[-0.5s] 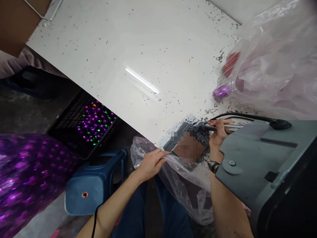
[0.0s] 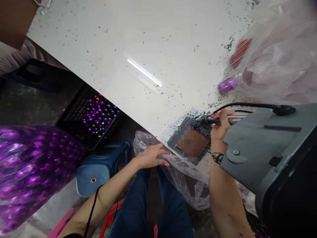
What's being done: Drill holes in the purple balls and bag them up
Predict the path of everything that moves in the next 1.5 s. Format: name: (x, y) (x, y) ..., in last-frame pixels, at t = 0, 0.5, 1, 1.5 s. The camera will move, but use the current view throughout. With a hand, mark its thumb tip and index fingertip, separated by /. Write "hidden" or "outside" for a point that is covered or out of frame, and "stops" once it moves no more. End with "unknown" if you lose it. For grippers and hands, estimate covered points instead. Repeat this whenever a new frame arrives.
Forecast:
empty clear plastic bag: (178, 175) (180, 174) (182, 173) (187, 174)
grey bench drill press: hidden (265, 140) (272, 138) (279, 133)
left hand: (168, 164)/(171, 155) (167, 152)/(165, 155) (167, 150)/(167, 153) (173, 145)/(171, 148)

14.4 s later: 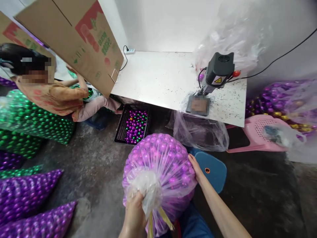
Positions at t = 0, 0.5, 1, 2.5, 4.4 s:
large bag of purple balls: (159, 178) (156, 179) (148, 179) (145, 152) (147, 147)
yellow tie strip: (159, 218) (159, 218) (159, 218) (160, 170) (169, 171)

